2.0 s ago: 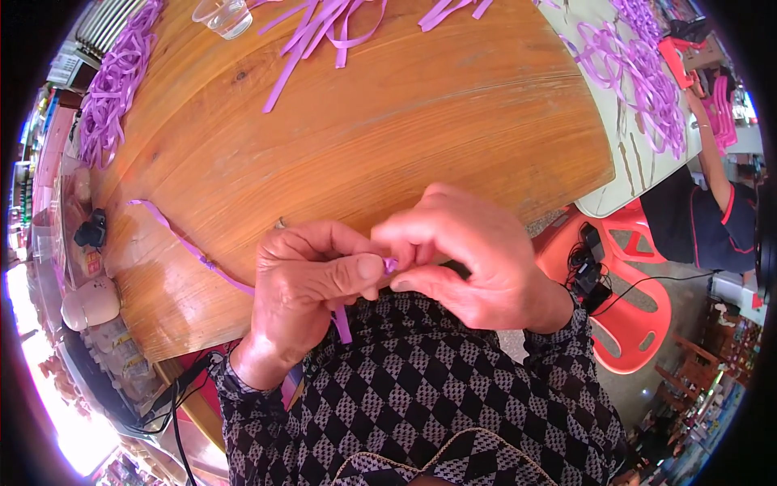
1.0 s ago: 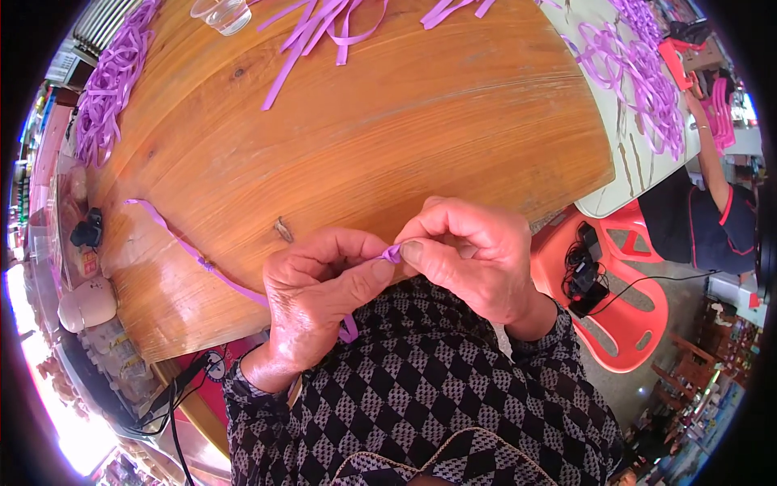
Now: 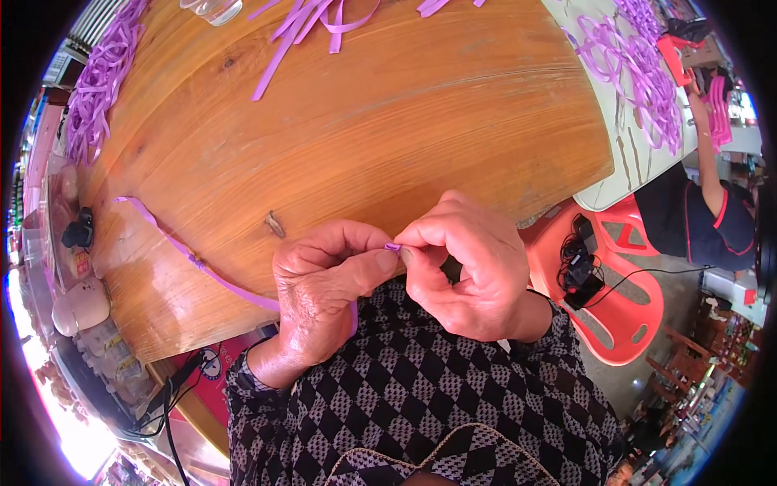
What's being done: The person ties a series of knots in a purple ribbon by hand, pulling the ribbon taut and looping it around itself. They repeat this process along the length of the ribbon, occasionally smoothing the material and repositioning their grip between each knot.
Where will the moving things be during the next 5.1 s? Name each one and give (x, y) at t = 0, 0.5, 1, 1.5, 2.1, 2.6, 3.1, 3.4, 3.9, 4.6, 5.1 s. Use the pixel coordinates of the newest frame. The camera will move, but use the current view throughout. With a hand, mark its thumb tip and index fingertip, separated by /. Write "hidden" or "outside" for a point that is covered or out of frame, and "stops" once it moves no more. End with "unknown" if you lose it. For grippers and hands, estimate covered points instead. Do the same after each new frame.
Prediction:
left hand: (390, 257)/(391, 247) (379, 236)/(389, 244) (379, 234)/(383, 224) (380, 240)/(383, 239) (390, 253)/(387, 243) (398, 272)/(394, 249) (401, 268)/(400, 256) (401, 255)/(398, 250) (406, 258)/(404, 251) (406, 285)/(399, 281) (400, 296)/(391, 292)
right hand: (419, 245)/(413, 241) (420, 239)/(419, 230) (410, 243)/(409, 235) (414, 244)/(417, 233) (417, 250)/(418, 244) (433, 247)/(430, 247) (430, 250)/(428, 249) (436, 248)/(434, 248) (419, 272)/(415, 234) (425, 287)/(432, 273) (431, 308)/(437, 295)

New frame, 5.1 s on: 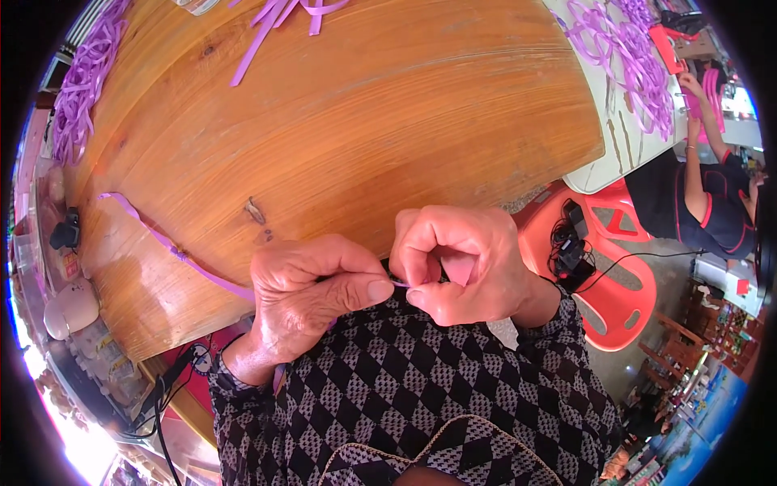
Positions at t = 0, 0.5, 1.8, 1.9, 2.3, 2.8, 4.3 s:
purple ribbon with clasp: (244, 292) (239, 290) (381, 111) (344, 146) (375, 151) (346, 138) (326, 81)
left hand: (383, 281)/(374, 277) (379, 278)/(370, 274) (302, 240)/(276, 149) (298, 270)/(294, 154) (336, 231)/(342, 207) (163, 244)/(162, 248) (302, 241)/(309, 219)
right hand: (416, 293)/(422, 279) (401, 292)/(413, 245) (325, 255)/(289, 193) (333, 241)/(308, 202) (348, 226)/(340, 213) (572, 89)/(571, 78) (348, 236)/(343, 208)

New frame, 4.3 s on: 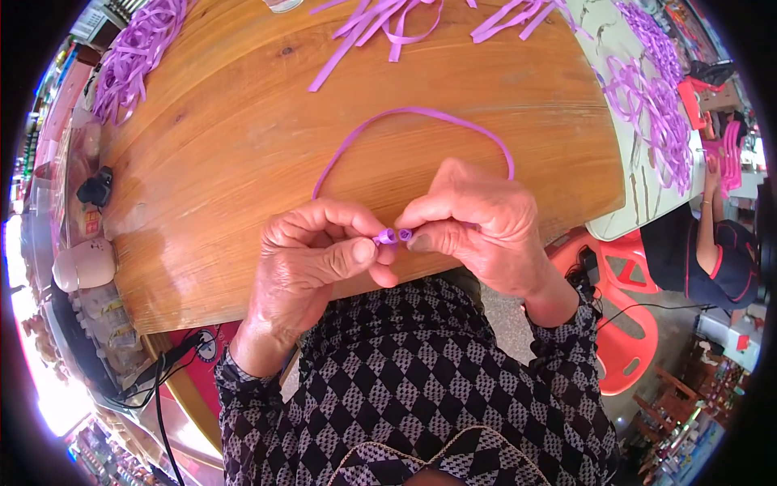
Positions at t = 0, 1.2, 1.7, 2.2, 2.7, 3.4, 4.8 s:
left hand: (371, 246)/(376, 228) (394, 250)/(393, 235) (397, 261)/(394, 251) (405, 263)/(400, 256) (409, 254)/(412, 244) (466, 359)/(512, 325) (180, 210)/(185, 216)
right hand: (409, 248)/(409, 224) (414, 249)/(425, 228) (419, 259)/(424, 243) (424, 262)/(426, 245) (418, 267)/(421, 235) (651, 69)/(659, 51) (462, 150)/(460, 134)

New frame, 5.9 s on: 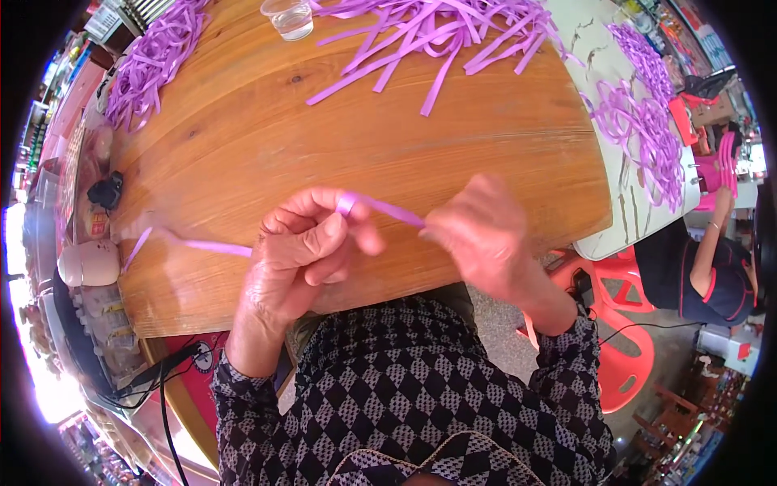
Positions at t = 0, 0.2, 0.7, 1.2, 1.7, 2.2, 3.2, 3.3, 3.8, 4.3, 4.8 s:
plain purple ribbon: (240, 250) (261, 272) (271, 276) (266, 281) (263, 303) (271, 299) (250, 316) (249, 317) (272, 298) (284, 289) (285, 288)
left hand: (347, 221)/(362, 212) (380, 234)/(386, 207) (390, 255)/(379, 237) (378, 246)/(374, 235) (386, 242)/(384, 248) (390, 242)/(392, 243) (354, 252)/(361, 223) (354, 248)/(361, 218) (412, 259)/(410, 249) (415, 248)/(416, 243) (417, 253)/(417, 244)
right hand: (433, 233)/(438, 221) (416, 264)/(415, 255) (395, 235)/(395, 226) (389, 254)/(391, 228) (401, 250)/(405, 238) (399, 258)/(406, 237) (428, 252)/(437, 251) (427, 251)/(436, 251) (434, 246)/(440, 245) (437, 247)/(447, 241) (434, 256)/(445, 242)

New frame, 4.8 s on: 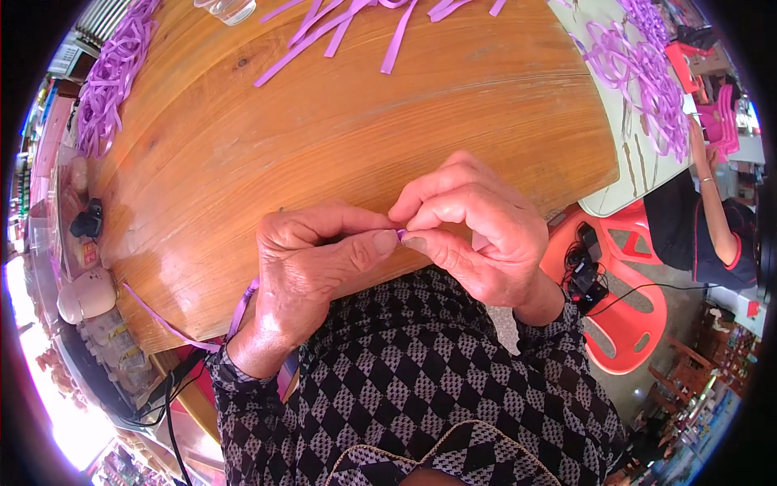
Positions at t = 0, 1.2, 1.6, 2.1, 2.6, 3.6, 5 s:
plain purple ribbon: (246, 299) (253, 305) (249, 316) (247, 321) (397, 281) (394, 277) (351, 219)
left hand: (389, 236)/(391, 225) (395, 242)/(395, 234) (389, 248)/(386, 245) (378, 261)/(372, 258) (384, 284)/(367, 279) (356, 271)/(346, 264) (390, 242)/(384, 217)
right hand: (410, 238)/(419, 222) (403, 258)/(395, 216) (407, 254)/(410, 235) (417, 262)/(423, 246) (421, 293)/(429, 282) (424, 282)/(437, 276) (397, 212)/(412, 193)

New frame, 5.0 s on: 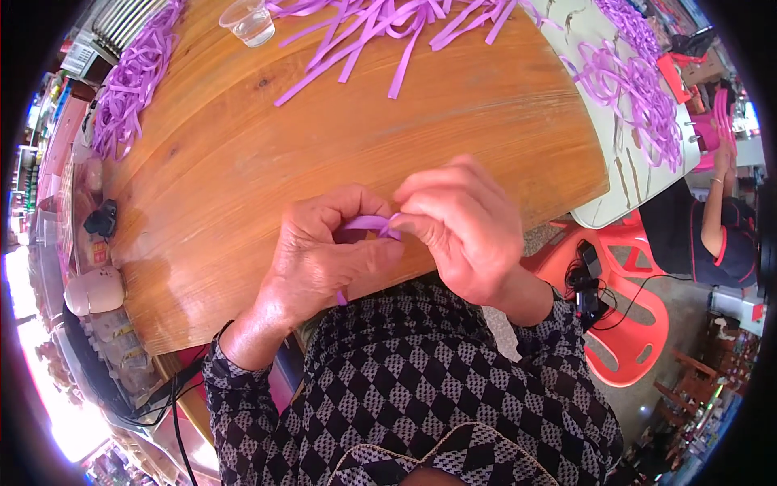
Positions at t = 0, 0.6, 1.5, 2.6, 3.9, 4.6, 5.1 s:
plain purple ribbon: (362, 224) (361, 233) (362, 236) (376, 246) (370, 243) (410, 246) (415, 239)
left hand: (396, 245)/(391, 224) (370, 231)/(369, 217) (373, 235)/(351, 218) (367, 216)/(375, 248) (340, 220)/(346, 212) (413, 256)/(404, 235) (404, 237)/(409, 234)
right hand: (402, 218)/(414, 201) (393, 214)/(395, 205) (398, 213)/(391, 218) (389, 243)/(387, 237) (436, 230)/(436, 230) (440, 245)/(436, 239) (440, 226)/(443, 220)

